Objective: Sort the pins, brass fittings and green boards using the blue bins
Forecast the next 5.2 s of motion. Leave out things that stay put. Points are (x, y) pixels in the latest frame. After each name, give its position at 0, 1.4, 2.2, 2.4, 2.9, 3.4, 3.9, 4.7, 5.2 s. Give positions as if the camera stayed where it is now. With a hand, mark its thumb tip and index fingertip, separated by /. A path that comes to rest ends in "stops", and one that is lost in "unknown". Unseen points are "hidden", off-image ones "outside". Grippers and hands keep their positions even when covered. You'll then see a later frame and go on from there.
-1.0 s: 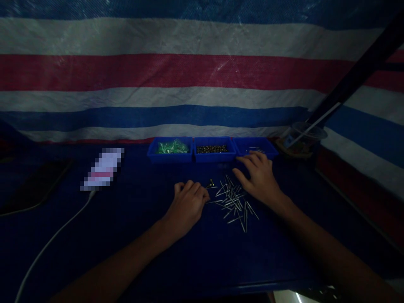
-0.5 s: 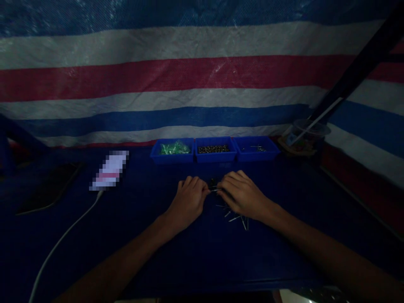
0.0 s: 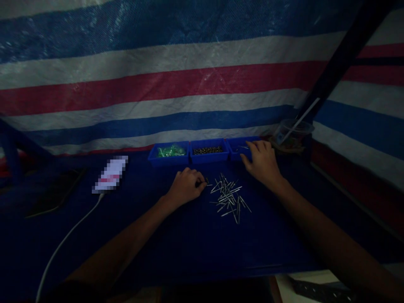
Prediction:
thin silver pin: hidden hidden (202, 183) (201, 174) (214, 129) hidden hidden hidden hidden
thin silver pin: hidden hidden hidden hidden (204, 182) (202, 179) (240, 150) hidden hidden
left hand: (205, 183)/(203, 183) (206, 181)/(205, 187) (202, 177)/(205, 177) (199, 171)/(204, 176) (203, 185)/(201, 182) (200, 173)/(200, 182) (216, 188)/(213, 186) (212, 181)/(217, 177) (202, 170)/(200, 180)
right hand: (241, 154)/(243, 143) (208, 187)/(208, 184) (209, 178)/(208, 171) (204, 178)/(204, 176) (217, 138)/(219, 131) (205, 182)/(207, 182) (238, 155)/(246, 141) (266, 135)/(263, 130) (210, 179)/(210, 175)

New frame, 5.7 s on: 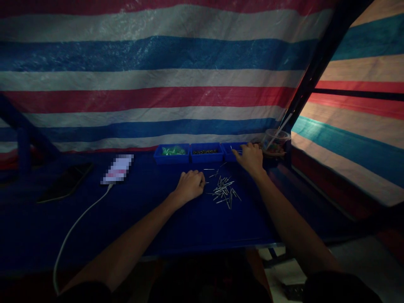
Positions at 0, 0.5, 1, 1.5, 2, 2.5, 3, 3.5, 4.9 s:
thin silver pin: (209, 170) (204, 170) (205, 168) (228, 139) hidden hidden hidden hidden hidden
thin silver pin: hidden hidden hidden (210, 167) (208, 167) (235, 141) hidden hidden hidden
left hand: (206, 183)/(203, 183) (202, 171)/(204, 167) (205, 170)/(204, 167) (205, 167)/(207, 164) (204, 165)/(203, 170) (211, 177)/(210, 175) (206, 162)/(208, 168) (204, 167)/(203, 170) (206, 171)/(209, 166)
right hand: (234, 148)/(239, 147) (206, 174)/(206, 173) (211, 168)/(212, 172) (230, 148)/(231, 145) (212, 169)/(213, 165) (234, 147)/(237, 140) (215, 161)/(216, 162) (220, 165)/(220, 161) (210, 175)/(209, 173)

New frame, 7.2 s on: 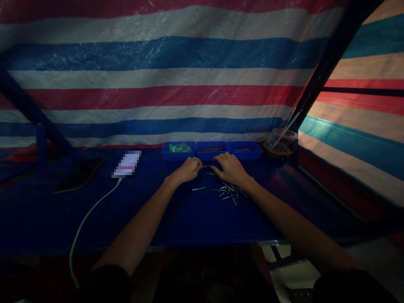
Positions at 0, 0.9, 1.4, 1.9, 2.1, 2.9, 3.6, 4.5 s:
thin silver pin: (210, 173) (211, 167) (239, 150) hidden hidden hidden hidden hidden
thin silver pin: (198, 189) (198, 189) (200, 188) (213, 159) (245, 140) hidden hidden hidden
thin silver pin: hidden hidden (230, 163) (229, 163) (228, 164) (242, 131) hidden hidden
left hand: (201, 165)/(201, 169) (209, 165)/(208, 169) (196, 190)/(196, 188) (208, 163)/(209, 171) (224, 165)/(223, 164) (222, 172)/(223, 169) (220, 166)/(220, 167) (217, 166)/(216, 171)
right hand: (214, 166)/(215, 161) (212, 168)/(213, 167) (241, 145)/(246, 143) (220, 158)/(220, 159) (245, 139)/(250, 136) (248, 135)/(245, 134) (228, 153)/(229, 157) (231, 152)/(230, 155)

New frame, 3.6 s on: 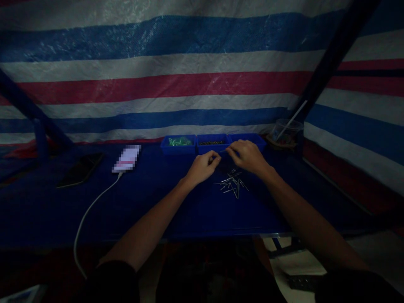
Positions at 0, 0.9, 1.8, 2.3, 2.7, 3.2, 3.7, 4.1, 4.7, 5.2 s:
thin silver pin: hidden hidden hidden (222, 173) (242, 137) hidden hidden hidden hidden hidden
thin silver pin: hidden hidden hidden hidden hidden (214, 163) (242, 142) hidden hidden hidden
thin silver pin: hidden hidden hidden hidden hidden hidden (229, 176) (215, 161) hidden hidden
thin silver pin: hidden hidden hidden hidden hidden hidden hidden hidden (217, 168) (232, 136)
left hand: (220, 160)/(220, 162) (217, 161)/(216, 165) (216, 154)/(217, 162) (216, 172)/(215, 175) (222, 176)/(218, 173) (211, 160)/(210, 169) (228, 182)/(222, 181) (216, 160)/(215, 168) (212, 167)/(211, 171) (211, 166)/(210, 166)
right hand: (229, 147)/(230, 150) (232, 145)/(231, 149) (225, 149)/(227, 153) (225, 157)/(227, 156) (240, 140)/(241, 142) (217, 164)/(220, 163) (247, 143)/(247, 140) (218, 167)/(217, 167) (222, 159)/(224, 154) (238, 139)/(235, 140)

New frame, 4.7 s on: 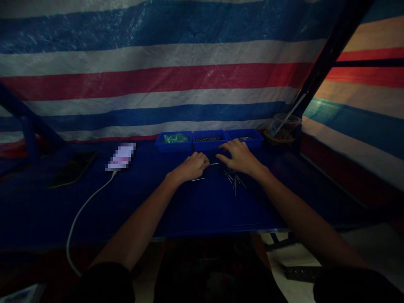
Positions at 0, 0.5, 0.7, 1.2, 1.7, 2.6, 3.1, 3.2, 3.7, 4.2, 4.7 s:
thin silver pin: (213, 164) (228, 131) (242, 137) hidden hidden hidden hidden hidden hidden hidden hidden
thin silver pin: (198, 179) (198, 179) (200, 179) (217, 151) hidden hidden hidden hidden hidden hidden hidden
thin silver pin: hidden hidden hidden hidden hidden (215, 158) (241, 139) hidden hidden hidden hidden
thin silver pin: hidden hidden hidden hidden hidden hidden (227, 169) (224, 167) (215, 156) (237, 137) hidden
thin silver pin: hidden hidden hidden hidden hidden hidden hidden hidden hidden (228, 169) (235, 129)
left hand: (208, 164)/(207, 167) (207, 162)/(206, 162) (198, 183)/(197, 180) (213, 151)/(212, 160) (217, 167)/(217, 169) (215, 157)/(212, 165) (224, 170)/(223, 169) (219, 167)/(218, 169) (212, 151)/(213, 158) (222, 169)/(219, 171) (225, 162)/(223, 162)
right hand: (218, 155)/(220, 150) (234, 134)/(231, 136) (242, 135)/(245, 132) (221, 150)/(219, 152) (227, 150)/(229, 145) (216, 159)/(218, 158) (240, 136)/(245, 132) (231, 145)/(235, 140) (218, 155)/(219, 156) (237, 143)/(239, 137) (235, 134)/(235, 134)

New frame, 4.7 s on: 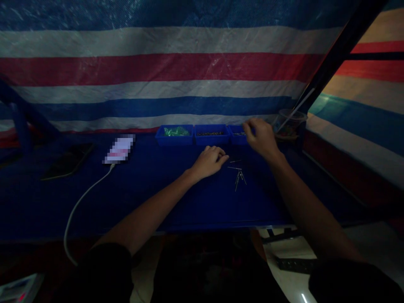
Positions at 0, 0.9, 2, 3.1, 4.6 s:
left hand: (227, 158)/(225, 158) (233, 152)/(229, 154) (236, 182)/(230, 179) (222, 159)/(224, 156) (237, 166)/(241, 160)
right hand: (239, 129)/(238, 130) (245, 126)/(245, 130) (242, 136)/(248, 130) (226, 155)/(223, 153) (253, 122)/(250, 125)

